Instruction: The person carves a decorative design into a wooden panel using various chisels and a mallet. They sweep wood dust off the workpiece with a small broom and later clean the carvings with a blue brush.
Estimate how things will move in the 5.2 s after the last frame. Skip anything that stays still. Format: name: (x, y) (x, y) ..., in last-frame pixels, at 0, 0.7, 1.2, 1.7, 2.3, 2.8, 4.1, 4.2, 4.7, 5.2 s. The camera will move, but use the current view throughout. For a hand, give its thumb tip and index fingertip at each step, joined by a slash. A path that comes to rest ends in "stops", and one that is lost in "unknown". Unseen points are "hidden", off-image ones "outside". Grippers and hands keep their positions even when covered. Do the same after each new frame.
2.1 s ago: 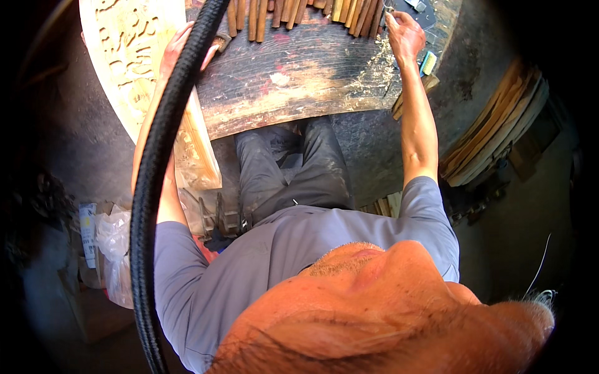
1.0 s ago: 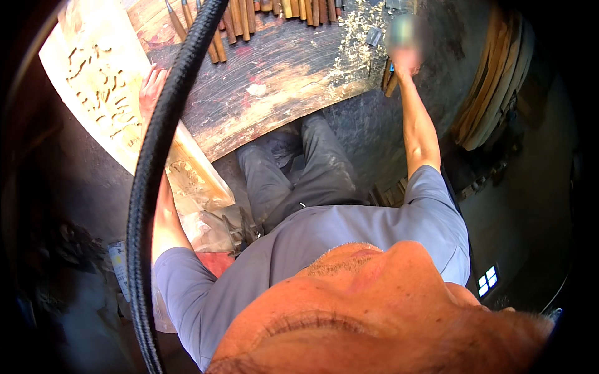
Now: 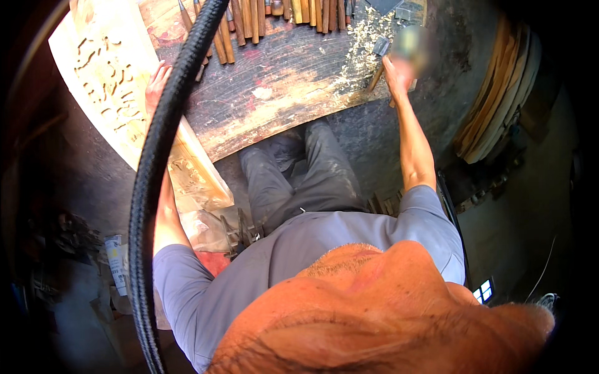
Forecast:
blue brush: (376, 56) (376, 56) (405, 52) (394, 49) (296, 117) (254, 147) (221, 156) (242, 137) (276, 125) (290, 119)
wooden-handled chisel: (377, 74) (364, 12) (352, 17) stops
left hand: (181, 77)/(179, 66) (184, 73)/(182, 64) (182, 74)/(180, 65) (179, 76)/(177, 67) (182, 75)/(179, 67) (185, 73)/(181, 66) (189, 72)/(186, 65) (190, 71)/(187, 64) (179, 64)/(178, 57) (279, 52)/(275, 44)
right hand: (382, 58)/(389, 60) outside (408, 50)/(412, 50) (396, 49)/(405, 56) (301, 125)/(303, 120) (260, 154)/(258, 146) (231, 160)/(234, 154) (252, 142)/(255, 142) (278, 132)/(281, 130) (293, 128)/(296, 130)

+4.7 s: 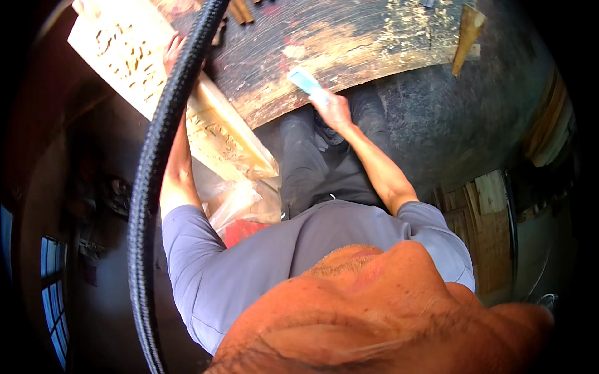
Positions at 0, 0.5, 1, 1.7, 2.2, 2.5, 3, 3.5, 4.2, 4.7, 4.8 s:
blue brush: (310, 88) (323, 82) (338, 81) (320, 76) (322, 78) (310, 67) (330, 68) stops
wooden mallet: (467, 36) (467, 36) (467, 36) (464, 32) (462, 39) (456, 41) (321, 33) (290, 60) (266, 77) (279, 47) (283, 34)
small gray sharpening stone: (419, 1) (419, 1) outside (461, 38) (460, 44) (452, 36) (318, 48) (302, 65) (284, 79) (294, 53) (298, 40)
thin dark metal tool: (430, 35) (430, 35) (430, 35) (430, 35) (430, 35) (426, 40) (421, 48) (372, 36) outside hidden hidden
left hand: (203, 37)/(200, 32) (282, 10)/(275, 3) (400, 4)/outside (461, 50)/(459, 47) (459, 52)/(456, 47) (455, 50)/(450, 42) (328, 57)/(321, 59) (307, 74)/(302, 75) (291, 88)/(285, 88) (301, 62)/(293, 61) (304, 51)/(296, 50)
right hand: (318, 96)/(322, 95) (335, 93)/(340, 96) (346, 89)/(352, 93) (338, 95)/(330, 83) (341, 92)/(333, 82) (338, 80)/(332, 71) (408, 44)/(412, 45) (369, 38)/(371, 38) outside (347, 75)/(353, 71) (352, 76)/(355, 72)

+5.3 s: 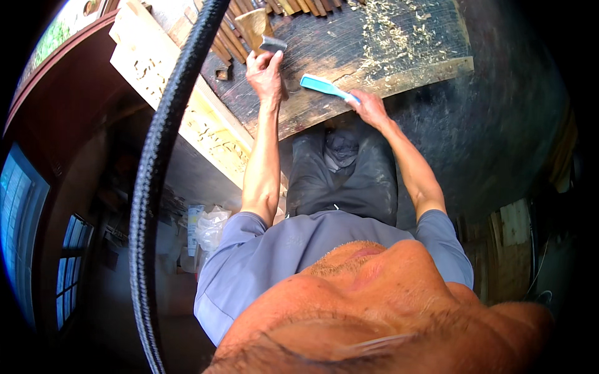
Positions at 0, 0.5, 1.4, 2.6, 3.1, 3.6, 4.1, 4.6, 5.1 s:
blue brush: (329, 89) (375, 59) (352, 63) (366, 103) (339, 104) (359, 116) (364, 90) (323, 98) (350, 63)
wooden mallet: (259, 39) (283, 76) (307, 126) stops
small gray sharpening stone: (273, 44) (288, 82) hidden hidden hidden (319, 31) hidden hidden hidden
left hand: (282, 54)/(277, 58) (288, 91)/(283, 91) (367, 8)/(363, 5) outside outside (323, 36)/(327, 19) (393, 1)/outside outside outside
right hand: (353, 98)/(356, 95) (397, 78)/(395, 82) (374, 80)/(375, 82) (384, 118)/(385, 119) (362, 114)/(365, 111) (392, 129)/(396, 128) (381, 118)/(383, 120) (339, 105)/(344, 103) (376, 68)/(378, 63)

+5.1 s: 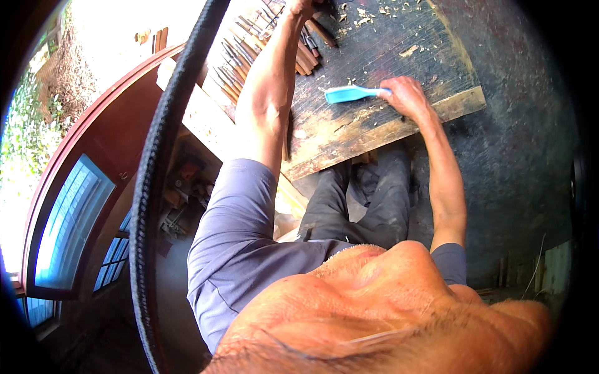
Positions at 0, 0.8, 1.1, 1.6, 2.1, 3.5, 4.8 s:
blue brush: (356, 93) (437, 1) outside (396, 5) (374, 104) (334, 153) (309, 128)
left hand: outside outside outside outside outside (230, 148)/(230, 148) (226, 140)/(224, 143)
right hand: (381, 92)/(384, 88) (434, 20)/(430, 27) (439, 18)/(434, 22) (409, 17)/(406, 22) (408, 106)/(410, 107) (391, 166)/(396, 168) (373, 151)/(377, 151)

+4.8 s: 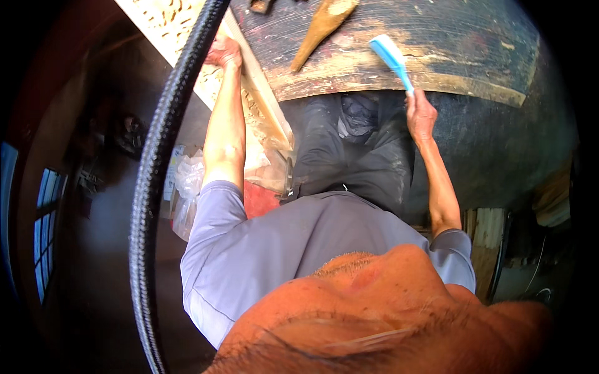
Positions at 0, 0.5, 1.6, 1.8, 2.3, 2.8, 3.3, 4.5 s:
carved wooden panel: (206, 51) (206, 51) (205, 14) (198, 16) (207, 7) (211, 35) (206, 42) (217, 41)
blue brush: (394, 62) (320, 104) (491, 129) (483, 67) hidden hidden hidden hidden
wooden mallet: (323, 28) (323, 28) (323, 28) (323, 28) (323, 28) (323, 28) (325, 21) (337, 19)
small gray sharpening stone: hidden hidden (213, 30) (215, 30) (221, 29) (228, 28) (231, 24) hidden
left hand: (210, 30)/(206, 35) (217, 30)/(213, 35) (216, 20)/(210, 24) (210, 24)/(204, 28) (221, 22)/(213, 25) (222, 21)/(214, 24) (229, 14)/(216, 20) (241, 96)/(236, 94)
right hand: (407, 94)/(409, 95) (350, 115)/(356, 115) (486, 123)/(478, 121) (473, 89)/(468, 91) (519, 32)/(517, 37) unknown

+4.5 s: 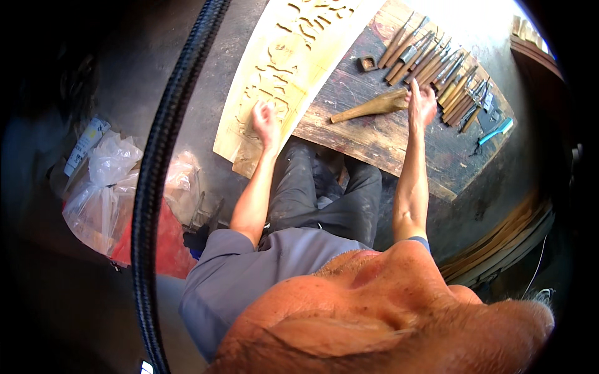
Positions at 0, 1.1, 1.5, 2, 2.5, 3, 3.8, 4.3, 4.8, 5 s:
carved wooden panel: (292, 51) (302, 71) (295, 62) (298, 64) (300, 63) (293, 63) (305, 56) (366, 37) (341, 51) (342, 52)
wooden mallet: (377, 106) (362, 118) (387, 45) (373, 30) (369, 23) outside stops
left hand: (270, 106)/(263, 101) (227, 150)/(227, 155) (219, 134)/(208, 141) (236, 81)/(233, 80) (239, 56)/(242, 73) (235, 60)/(239, 75) (237, 53)/(240, 71) (248, 32)/(248, 50) (261, 2)/(254, 20) (263, 8)/(258, 23)
right hand: (410, 81)/(413, 88) (378, 109)/(389, 111) (395, 32)/(418, 42) (379, 26)/(394, 37) (377, 20)/(385, 21) outside outside (493, 29)/(488, 35) (499, 92)/(487, 92) (503, 92)/(491, 95)

